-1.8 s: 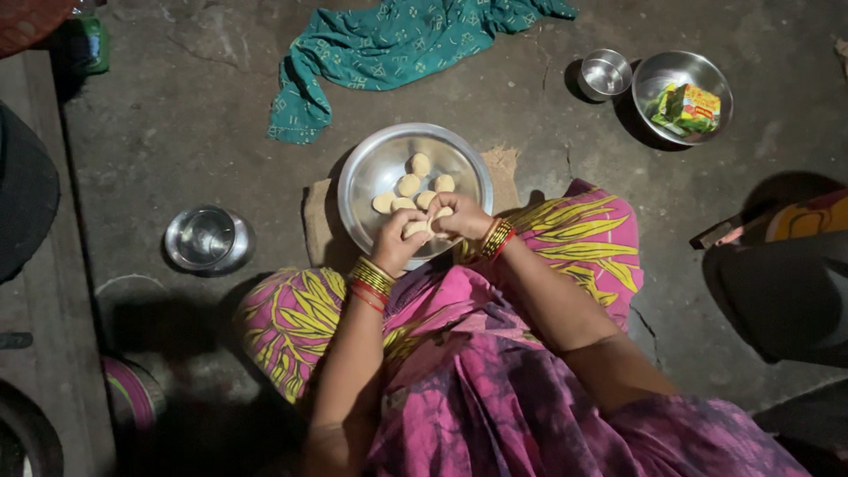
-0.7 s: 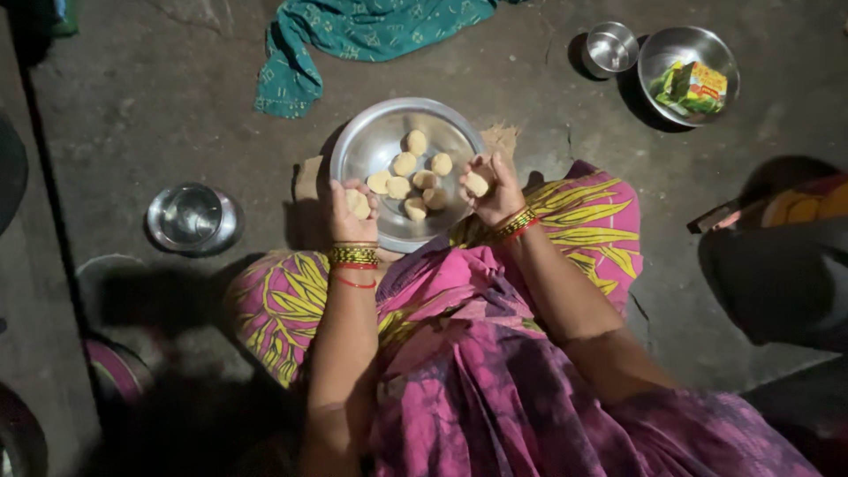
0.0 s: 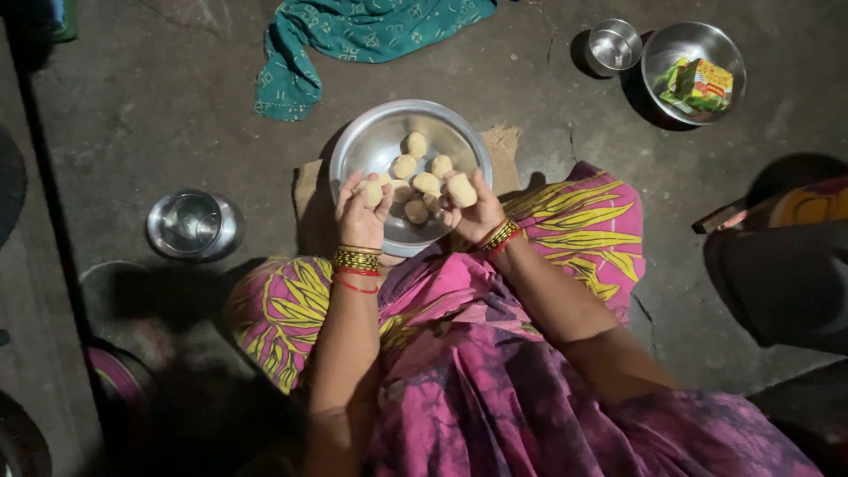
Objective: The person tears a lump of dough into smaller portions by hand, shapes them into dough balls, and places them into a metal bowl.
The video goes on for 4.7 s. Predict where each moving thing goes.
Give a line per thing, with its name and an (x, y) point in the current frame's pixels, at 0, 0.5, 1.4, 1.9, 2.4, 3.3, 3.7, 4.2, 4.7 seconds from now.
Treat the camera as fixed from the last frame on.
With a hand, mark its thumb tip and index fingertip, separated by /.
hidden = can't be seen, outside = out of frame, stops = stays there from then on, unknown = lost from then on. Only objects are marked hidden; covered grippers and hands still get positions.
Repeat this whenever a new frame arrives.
pale dough ball: (370, 193) (352, 211) (394, 212) (394, 212) (397, 214) (413, 204) (406, 203) (399, 209) (412, 207)
pale dough ball: (461, 191) (460, 206) (473, 170) hidden hidden hidden hidden hidden hidden
left hand: (361, 191)/(358, 173) (330, 188)/(346, 196) (347, 188)/(353, 184) (358, 192)/(359, 188) (376, 197)/(374, 192) (412, 204)/(406, 184) (404, 204)/(406, 191) (382, 191)/(406, 207) (412, 216)/(412, 193)
right hand: (478, 168)/(448, 172) (462, 175)/(456, 194) (478, 146)/(469, 152) (418, 197)/(427, 201) (420, 213)/(421, 202) (422, 195)/(421, 191) (419, 204)/(415, 194) (412, 212)/(408, 200) (425, 207)/(424, 208)

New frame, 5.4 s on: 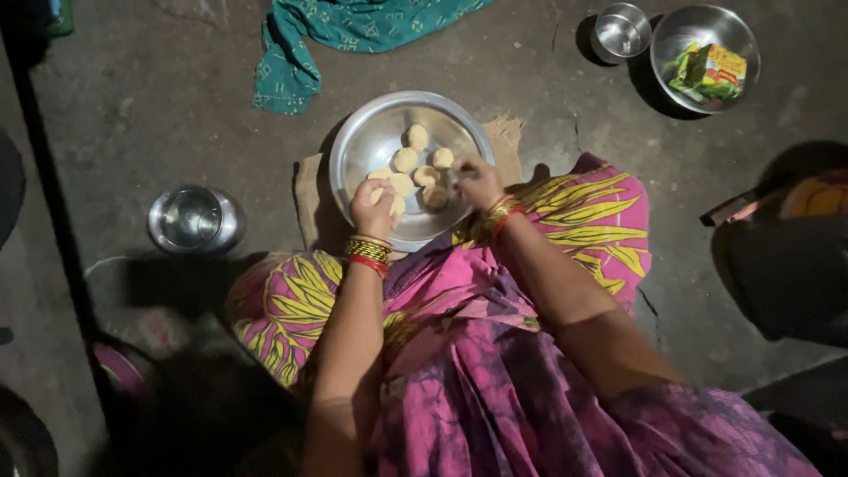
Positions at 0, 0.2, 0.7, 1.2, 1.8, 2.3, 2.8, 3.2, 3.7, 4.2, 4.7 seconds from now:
pale dough ball: (391, 203) (405, 213) hidden hidden hidden hidden hidden hidden (394, 204) stops
pale dough ball: hidden hidden hidden hidden hidden hidden hidden hidden (481, 183) (467, 173) (483, 180)
pale dough ball: (435, 197) (435, 196) (437, 193) (422, 197) (411, 195) (408, 206) (404, 208) (412, 198) (426, 194) (440, 191) (453, 187)
left hand: (390, 191)/(386, 185) (405, 190)/(402, 188) (422, 194)/(418, 177) (415, 194)/(419, 183) (420, 198)/(416, 181) (405, 188)/(410, 192) (394, 184)/(405, 192) (417, 210)/(413, 185) (380, 184)/(372, 178) (406, 184)/(400, 166) (334, 181)/(334, 173)
right hand: (455, 178)/(450, 166) (431, 206)/(423, 200) (439, 193)/(444, 170) (435, 188)/(434, 186) (429, 191)/(429, 188) (421, 203)/(419, 190) (414, 207)/(411, 194) (429, 198)/(427, 198) (480, 164)/(483, 148) (477, 173)/(474, 147) (480, 157)/(481, 149)

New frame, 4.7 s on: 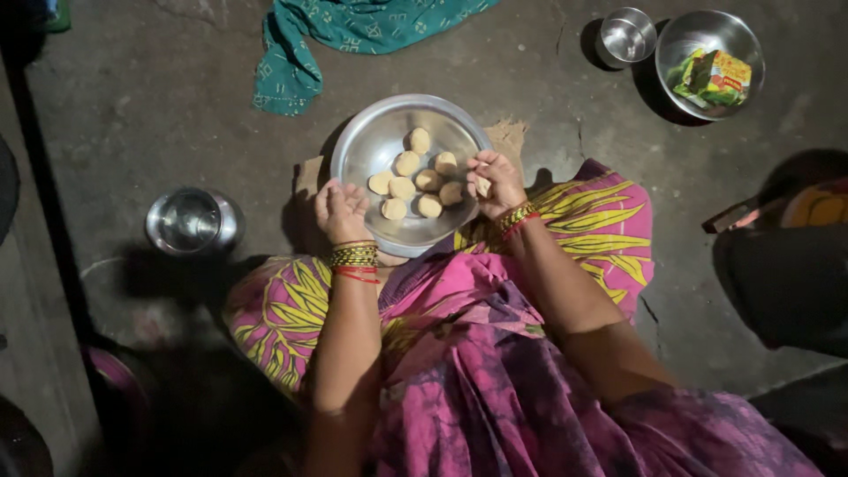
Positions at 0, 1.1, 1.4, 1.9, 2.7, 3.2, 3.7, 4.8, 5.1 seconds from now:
pale dough ball: (482, 186) hidden hidden hidden hidden (460, 185) (463, 191) (488, 182) (474, 193)
pale dough ball: (428, 180) (416, 190) (414, 192) (403, 199) (405, 211) (366, 194) (366, 202) (351, 186) (366, 206)
left hand: (331, 188)/(332, 181) (413, 197)/(411, 176) (408, 197)/(407, 180) (410, 198)/(409, 181) (404, 196)/(409, 195) (376, 190)/(363, 176) (359, 191)/(360, 181) (337, 189)/(345, 178) (355, 193)/(352, 187)
right hand: (479, 163)/(480, 155) (431, 203)/(428, 180) (427, 192)/(426, 176) (422, 207)/(414, 190) (420, 208)/(421, 197) (484, 157)/(460, 160) (464, 175)/(467, 176) (496, 165)/(483, 165) (468, 174)/(470, 172)

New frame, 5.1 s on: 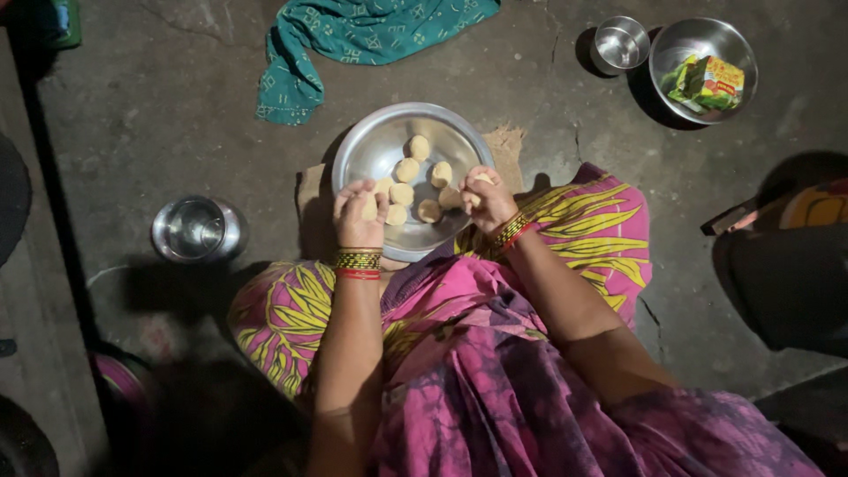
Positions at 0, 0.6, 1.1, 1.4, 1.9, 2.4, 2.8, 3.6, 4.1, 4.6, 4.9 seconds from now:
pale dough ball: (474, 195) (460, 182) (466, 182) (462, 180) (456, 178) (449, 175) (453, 175) (463, 177) (424, 201) (438, 192) (434, 200)
pale dough ball: (368, 207) (391, 197) hidden hidden hidden hidden hidden hidden hidden hidden hidden
pale dough ball: (401, 193) (401, 193) (401, 193) (388, 187) (360, 202) (364, 192) (376, 187) (404, 209) (395, 200) (406, 196) (408, 208)
left hand: (357, 194)/(355, 188) (353, 191)/(380, 180) (349, 195)/(356, 182) (364, 187)/(384, 178) (352, 194)/(350, 194) (362, 195)/(359, 182) (360, 189)/(382, 180) (398, 192)/(407, 181) (386, 188)/(388, 182) (412, 197)/(408, 181) (406, 196)/(407, 190)
right hand: (468, 176)/(470, 174) (473, 175)/(461, 162) (477, 157)/(471, 164) (403, 189)/(396, 174) (414, 203)/(409, 198) (434, 180)/(431, 165) (425, 181)/(424, 189) (467, 156)/(453, 155) (407, 207)/(413, 192) (425, 194)/(423, 176) (420, 208)/(418, 195)

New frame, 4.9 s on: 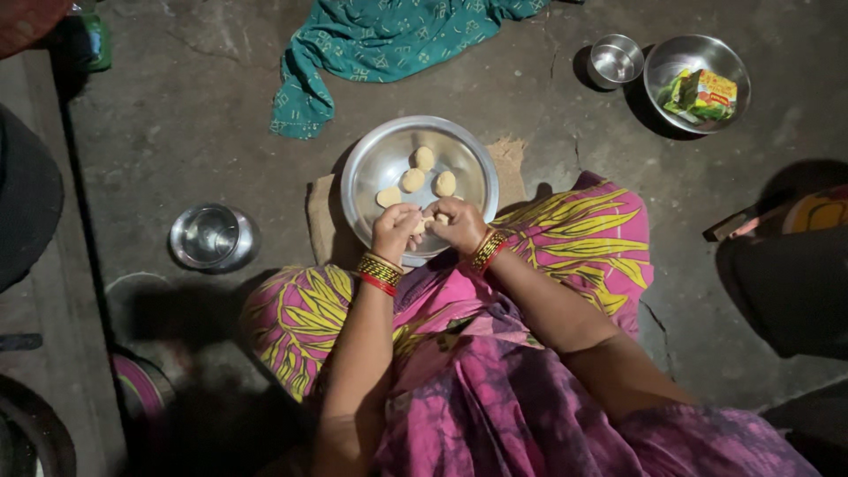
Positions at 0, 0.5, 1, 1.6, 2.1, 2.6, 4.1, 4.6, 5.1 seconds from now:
pale dough ball: (443, 219) hidden hidden (453, 249) (468, 221) (468, 200) (490, 211) (486, 209) (501, 205)
pale dough ball: (417, 225) (418, 227) (417, 223) (403, 213) (379, 215) (376, 207) (371, 224) (378, 236) (373, 227)
left hand: (416, 214)/(417, 209) (411, 211)/(415, 219) (409, 212)/(412, 215) (410, 218)/(407, 201) (389, 212)/(381, 202) (372, 210)/(362, 196) (360, 211)/(363, 204) (359, 209)/(375, 222) (358, 213)/(365, 214)
right hand: (429, 227)/(427, 214) (426, 229)/(427, 216) (425, 232)/(423, 212) (438, 232)/(439, 233) (460, 202)/(461, 191) (477, 199)/(469, 182) (492, 187)/(493, 185) (503, 180)/(493, 192) (506, 188)/(506, 181)

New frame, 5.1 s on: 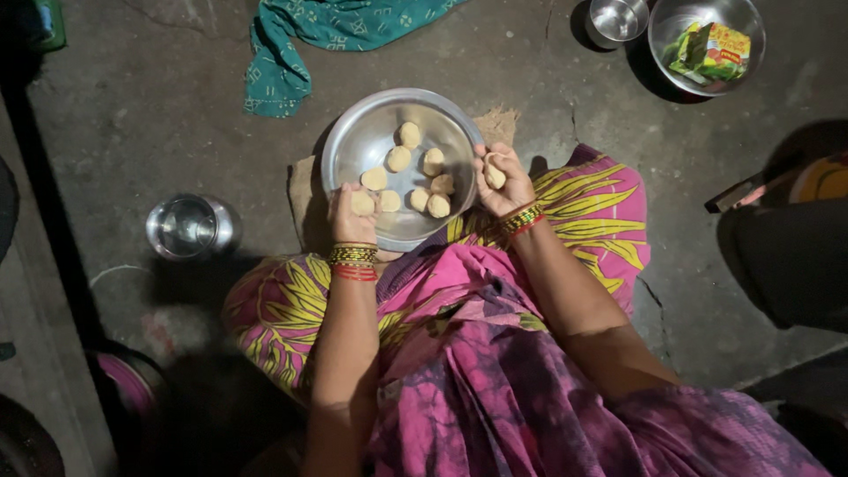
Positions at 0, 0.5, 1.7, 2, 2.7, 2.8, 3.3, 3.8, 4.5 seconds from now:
pale dough ball: (494, 174) (489, 187) (480, 186) (488, 179) (502, 170) (498, 168) (485, 155) (497, 176) (486, 160)
left hand: (344, 188)/(352, 189) (330, 187)/(338, 180) (339, 184)/(338, 175) (336, 189)/(335, 183) (343, 190)/(340, 184) stops
right hand: (500, 156)/(500, 148) (494, 151)/(490, 165) (489, 157)/(481, 163) (503, 144)/(494, 158) (508, 141)/(504, 142) (523, 146)/(503, 152) (511, 148)/(498, 141) (497, 154)/(502, 150) (495, 154)/(485, 142)

